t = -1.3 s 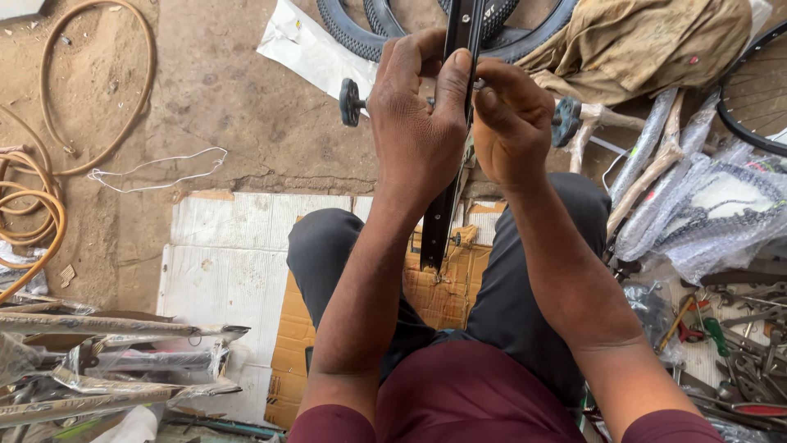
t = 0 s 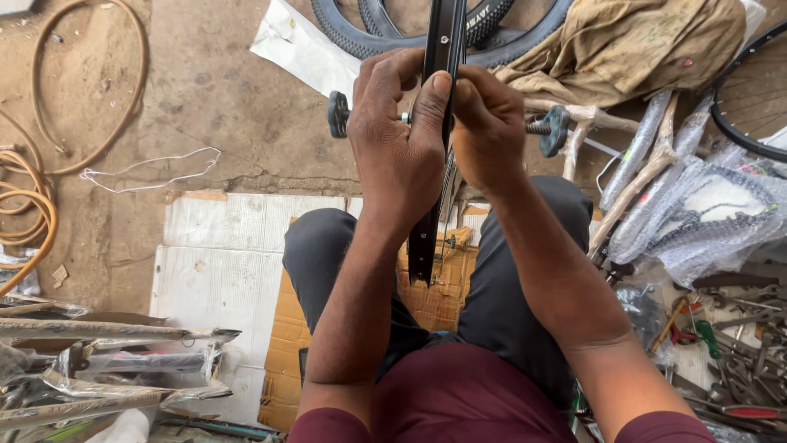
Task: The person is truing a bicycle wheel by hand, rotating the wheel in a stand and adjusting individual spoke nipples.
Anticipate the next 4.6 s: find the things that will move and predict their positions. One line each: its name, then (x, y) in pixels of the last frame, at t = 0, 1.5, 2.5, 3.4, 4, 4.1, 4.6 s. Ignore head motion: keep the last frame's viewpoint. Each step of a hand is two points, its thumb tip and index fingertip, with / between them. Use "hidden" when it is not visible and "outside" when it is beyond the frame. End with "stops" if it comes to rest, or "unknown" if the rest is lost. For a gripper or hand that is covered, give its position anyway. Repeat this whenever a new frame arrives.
black spoked bicycle wheel: (439, 129) (427, 168) (427, 168) (438, 96) (433, 108) stops
small silver spoke wrench: hidden hidden hidden (542, 127) (539, 124) (540, 93) (524, 143)
dark round truing stand knob: (555, 130) (555, 130) (555, 130) hidden hidden (539, 128) (547, 125)
left hand: (435, 82)/(429, 62) (360, 217)/(370, 223) (353, 313)/(357, 323) (453, 217)/(409, 161) (366, 88)/(357, 92) (366, 85)/(354, 105) (378, 31)/(372, 38)
right hand: (463, 91)/(436, 80) (751, 125)/(732, 130) (651, 254)/(634, 256) (529, 119)/(532, 110) (518, 107)/(527, 103) (518, 107)/(527, 113) (506, 136)/(520, 116)

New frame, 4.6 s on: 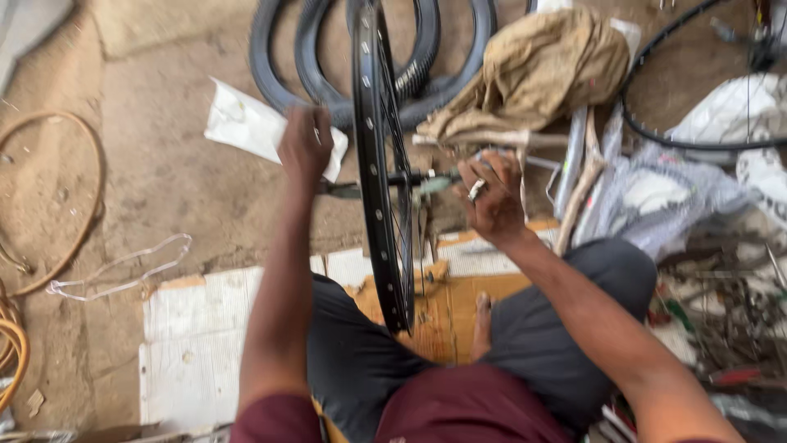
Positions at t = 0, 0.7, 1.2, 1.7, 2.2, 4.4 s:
black spoked bicycle wheel: (384, 170) (407, 172) (413, 171) (411, 179) (414, 189) hidden
small silver spoke wrench: (476, 190) (483, 192) (475, 211) (478, 112) (522, 175) hidden
dark round truing stand knob: (492, 170) (491, 169) (497, 168) (497, 170) (496, 171) (487, 195)
left hand: (326, 115)/(321, 121) (399, 206)/(400, 193) (402, 213)/(401, 193) (400, 215)/(400, 194) (401, 216)/(403, 197) (414, 213)/(402, 206)
right hand: (459, 186)/(466, 167) (455, 182)/(466, 162) (456, 212)/(462, 182) (464, 116)/(472, 98) (491, 167)/(495, 154) unknown

